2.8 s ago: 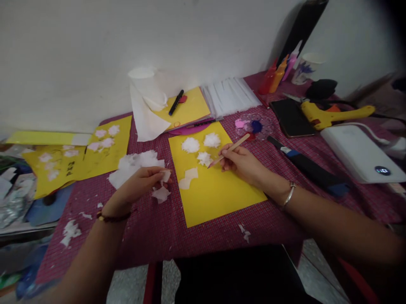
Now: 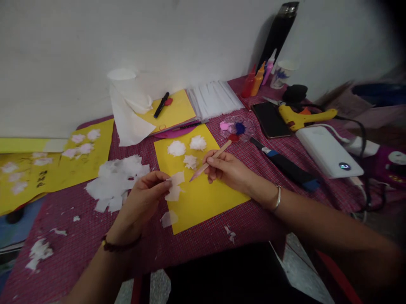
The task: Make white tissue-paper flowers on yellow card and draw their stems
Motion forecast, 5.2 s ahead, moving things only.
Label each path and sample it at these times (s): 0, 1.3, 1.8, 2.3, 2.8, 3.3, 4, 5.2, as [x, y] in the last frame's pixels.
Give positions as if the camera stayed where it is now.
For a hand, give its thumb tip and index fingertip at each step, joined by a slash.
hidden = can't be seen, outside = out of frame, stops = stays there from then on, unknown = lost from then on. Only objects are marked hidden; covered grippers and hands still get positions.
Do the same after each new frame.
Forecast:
pointed wooden stick: [211, 160] [217, 165] [215, 168] [216, 165] [224, 139] [219, 148] [218, 146] [208, 158]
white tissue square: [177, 179] [186, 174] [185, 175] [184, 173] [193, 146] [207, 163] [197, 161] [191, 164]
left hand: [172, 183]/[169, 182] [189, 179]/[186, 174] [187, 177]/[187, 175] [183, 174]/[183, 170] [189, 146]/[186, 150] [195, 168]/[197, 162] [189, 160]/[190, 161] [189, 162]/[190, 163]
right hand: [206, 160]/[204, 164] [206, 169]/[200, 170] [203, 174]/[196, 173] [201, 170]/[198, 168] [212, 135]/[207, 140] [214, 138]/[212, 150] [206, 149]/[205, 155] [198, 163]/[199, 171]

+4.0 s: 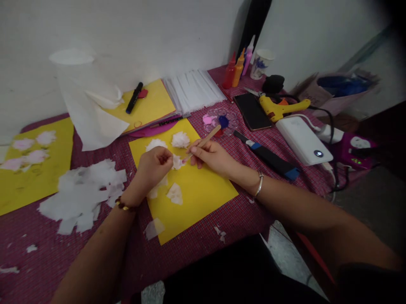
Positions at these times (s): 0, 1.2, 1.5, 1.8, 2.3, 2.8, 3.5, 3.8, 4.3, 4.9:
pointed wooden stick: [202, 143] [191, 157] [187, 163] [198, 149] [198, 151] [192, 164] [192, 158] [191, 162] [195, 160] [198, 159]
white tissue square: [180, 161] [173, 164] [171, 165] [173, 162] hidden hidden hidden hidden hidden hidden
white tissue square: [162, 181] [162, 181] [162, 181] [162, 181] [161, 178] [161, 172] [166, 172] stops
left hand: [171, 161]/[172, 162] [171, 162]/[173, 163] [172, 157]/[172, 165] [166, 159]/[168, 162] [160, 181]/[154, 182] [170, 179]/[168, 172] [169, 178]/[170, 184] [168, 181]/[172, 183] [161, 172]/[169, 172] [167, 175]/[168, 172]
right hand: [188, 148]/[189, 154] [181, 163]/[183, 173] [178, 167]/[172, 169] [184, 156]/[182, 161] [184, 157]/[184, 164] [180, 170]/[174, 171] [182, 164]/[178, 166] [180, 169]/[174, 172] [182, 165]/[176, 168] [181, 167]/[180, 166]

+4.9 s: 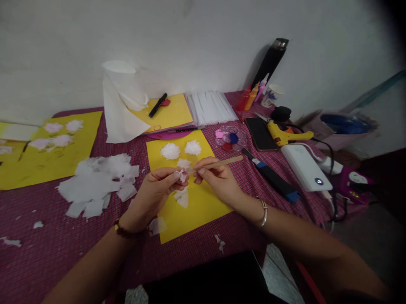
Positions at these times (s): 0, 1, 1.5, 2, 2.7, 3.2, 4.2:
pointed wooden stick: [213, 165] [209, 158] [220, 149] [213, 156] [205, 162] [216, 154] [215, 161]
white tissue square: [183, 175] [203, 161] [203, 160] [192, 165] [189, 164] [189, 165] hidden
white tissue square: hidden hidden hidden hidden hidden [181, 185] [186, 165]
left hand: [182, 175]/[183, 172] [202, 164]/[208, 153] [190, 170]/[193, 166] [182, 168]/[184, 168] [183, 168]/[184, 167] [183, 186]/[176, 185] [184, 161]/[184, 168]
right hand: [198, 170]/[197, 169] [209, 148]/[210, 155] [209, 148]/[211, 154] [200, 161]/[199, 165] [194, 166]/[192, 170] [203, 155]/[204, 160] [201, 165]/[197, 167]

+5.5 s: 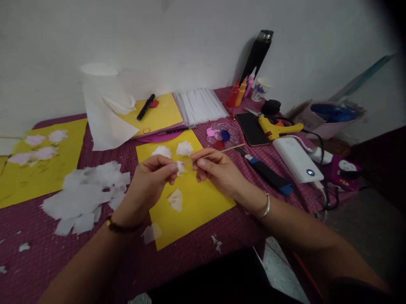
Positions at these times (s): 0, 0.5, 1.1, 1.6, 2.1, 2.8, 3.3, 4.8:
pointed wooden stick: [213, 154] [206, 157] [207, 154] [203, 160] [197, 164] [206, 158] [205, 163] [199, 172]
white tissue square: [180, 167] [190, 166] [186, 170] [181, 168] [179, 168] [178, 170] hidden hidden
white tissue square: [175, 199] [175, 199] [175, 199] [175, 199] [175, 199] [176, 199] [171, 189] [172, 185]
left hand: [178, 168]/[176, 169] [175, 172]/[181, 159] [177, 171]/[182, 175] [176, 167]/[177, 169] [175, 168]/[177, 169] [175, 199]/[171, 189] [179, 194]/[173, 197] [172, 183]/[169, 182]
right hand: [197, 163]/[193, 159] [197, 157]/[196, 159] [194, 158]/[195, 161] [189, 166]/[188, 168] [187, 169]/[182, 173] [193, 161]/[194, 164] [191, 169]/[190, 170] [181, 180]/[180, 178]

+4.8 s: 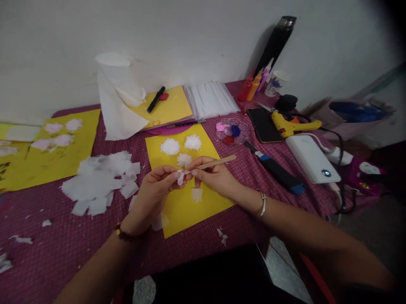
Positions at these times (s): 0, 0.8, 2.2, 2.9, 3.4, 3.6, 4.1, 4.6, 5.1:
pointed wooden stick: [209, 165] [203, 150] [206, 162] [215, 147] [215, 149] [218, 153] [206, 169] [209, 169] [208, 164]
white tissue square: [181, 177] [194, 158] [187, 161] [186, 160] hidden hidden hidden hidden hidden
white tissue square: [197, 194] [197, 194] [197, 194] [197, 194] [196, 195] [180, 181] [180, 180] [181, 181] [178, 176]
left hand: [181, 175]/[178, 174] [190, 163]/[196, 155] [184, 158]/[185, 162] [180, 166]/[176, 169] [196, 194]/[190, 197] [186, 187]/[182, 181] [184, 186]/[179, 183] [180, 180]/[181, 178] [178, 179]/[176, 176]
right hand: [190, 171]/[189, 170] [206, 143]/[203, 149] [195, 164]/[190, 167] [207, 147]/[205, 153] [204, 149]/[204, 156] [204, 155]/[203, 160] [191, 176]/[190, 180] [193, 175]/[189, 175] [194, 169]/[191, 169]

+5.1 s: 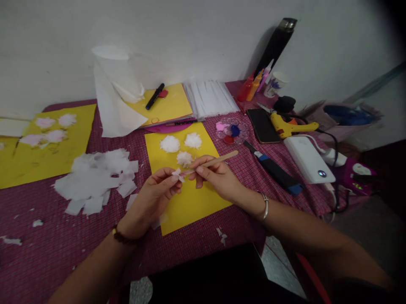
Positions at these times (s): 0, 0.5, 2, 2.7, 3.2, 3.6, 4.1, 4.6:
pointed wooden stick: [209, 163] [211, 165] [203, 171] [193, 170] [209, 158] [211, 158] [230, 150] [213, 171]
white tissue square: [178, 175] [183, 179] [185, 160] [184, 161] [184, 161] hidden hidden hidden
white tissue square: [159, 220] [159, 220] [159, 220] [159, 220] [159, 220] [159, 218] [166, 179] [181, 170]
left hand: [178, 178]/[176, 175] [182, 181]/[184, 176] [182, 158]/[183, 160] [181, 158]/[183, 160] [176, 155]/[181, 152] [157, 218]/[157, 211] [167, 180]/[161, 182] [182, 172]/[182, 170]
right hand: [196, 168]/[192, 168] [196, 167]/[189, 171] [192, 170]/[184, 170] [191, 174]/[181, 172] [196, 160]/[195, 163] [196, 163]/[195, 166] [212, 150]/[209, 152] [197, 172]/[190, 174]

